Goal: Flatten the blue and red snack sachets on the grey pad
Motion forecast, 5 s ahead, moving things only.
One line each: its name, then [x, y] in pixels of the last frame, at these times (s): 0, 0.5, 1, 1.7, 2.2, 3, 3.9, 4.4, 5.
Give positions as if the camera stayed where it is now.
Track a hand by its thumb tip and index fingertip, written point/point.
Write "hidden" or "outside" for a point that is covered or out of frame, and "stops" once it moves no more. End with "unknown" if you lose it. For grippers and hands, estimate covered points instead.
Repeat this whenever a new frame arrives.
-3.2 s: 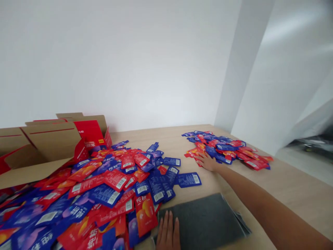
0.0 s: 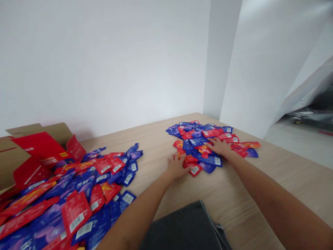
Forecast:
red snack sachet: hidden hidden hidden [153, 183] [150, 187] [163, 245] [187, 244] outside [162, 244]
left hand: [192, 168]/[184, 154] [163, 189]/[158, 171] outside outside outside/[153, 249] outside outside outside outside
right hand: [205, 142]/[208, 138] [187, 157]/[191, 149] outside/[135, 243] [157, 191]/[152, 185] [155, 191]/[146, 183] outside/[153, 229] [183, 248]/[176, 216] outside outside/[153, 243]

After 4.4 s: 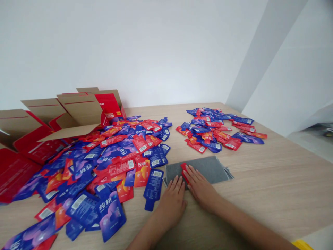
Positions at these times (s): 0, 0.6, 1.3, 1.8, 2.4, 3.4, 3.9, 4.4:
red snack sachet: [186, 173] [186, 172] [198, 167] [187, 155] [149, 169] stops
red snack sachet: [196, 146] [196, 146] [196, 146] [196, 146] [196, 147] [199, 156] [201, 160] [188, 164]
right hand: [189, 182]/[182, 170] [187, 182]/[183, 168] [203, 174]/[197, 162] [192, 161]/[185, 153] [181, 146]/[180, 141] unknown

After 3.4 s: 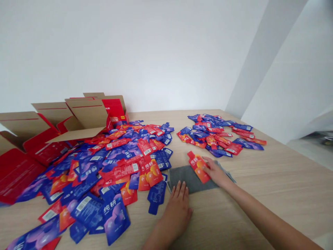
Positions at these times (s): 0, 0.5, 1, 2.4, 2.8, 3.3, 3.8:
red snack sachet: [201, 161] [203, 165] [190, 168] [200, 179] [187, 167] [189, 169] [139, 152]

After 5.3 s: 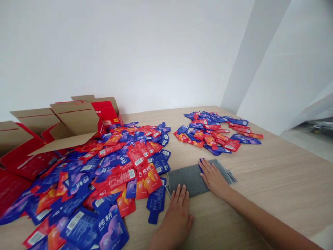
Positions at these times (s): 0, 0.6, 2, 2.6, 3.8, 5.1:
blue snack sachet: [203, 165] [202, 169] [202, 165] [197, 174] [203, 168] hidden
right hand: [199, 174]/[196, 163] [202, 174]/[199, 164] [201, 175]/[197, 164] [201, 174]/[198, 160] [205, 177]/[203, 164] [171, 141]/[166, 132]

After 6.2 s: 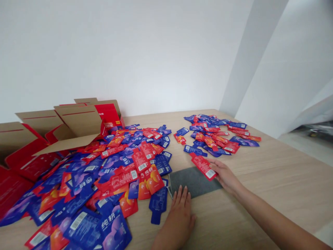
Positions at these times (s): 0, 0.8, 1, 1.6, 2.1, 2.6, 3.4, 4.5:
red snack sachet: [204, 166] [191, 173] [190, 173] [206, 182] [189, 165] [196, 175] [192, 167] [151, 222]
right hand: [209, 164]/[204, 157] [194, 181]/[188, 170] [192, 185]/[187, 172] [204, 174]/[199, 160] [188, 177]/[184, 167] [201, 182]/[191, 166] [192, 179]/[190, 166] [191, 155]/[184, 150]

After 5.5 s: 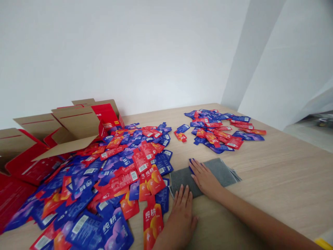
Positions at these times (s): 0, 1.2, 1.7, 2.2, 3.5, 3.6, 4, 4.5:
blue snack sachet: [193, 167] [207, 174] [187, 170] [203, 168] [192, 173] [193, 174] [202, 178] [190, 167]
right hand: [193, 174]/[188, 164] [208, 166]/[203, 155] [189, 180]/[184, 169] [205, 175]/[201, 166] [196, 186]/[187, 175] [199, 183]/[187, 172] [206, 176]/[199, 163] [190, 178]/[188, 164]

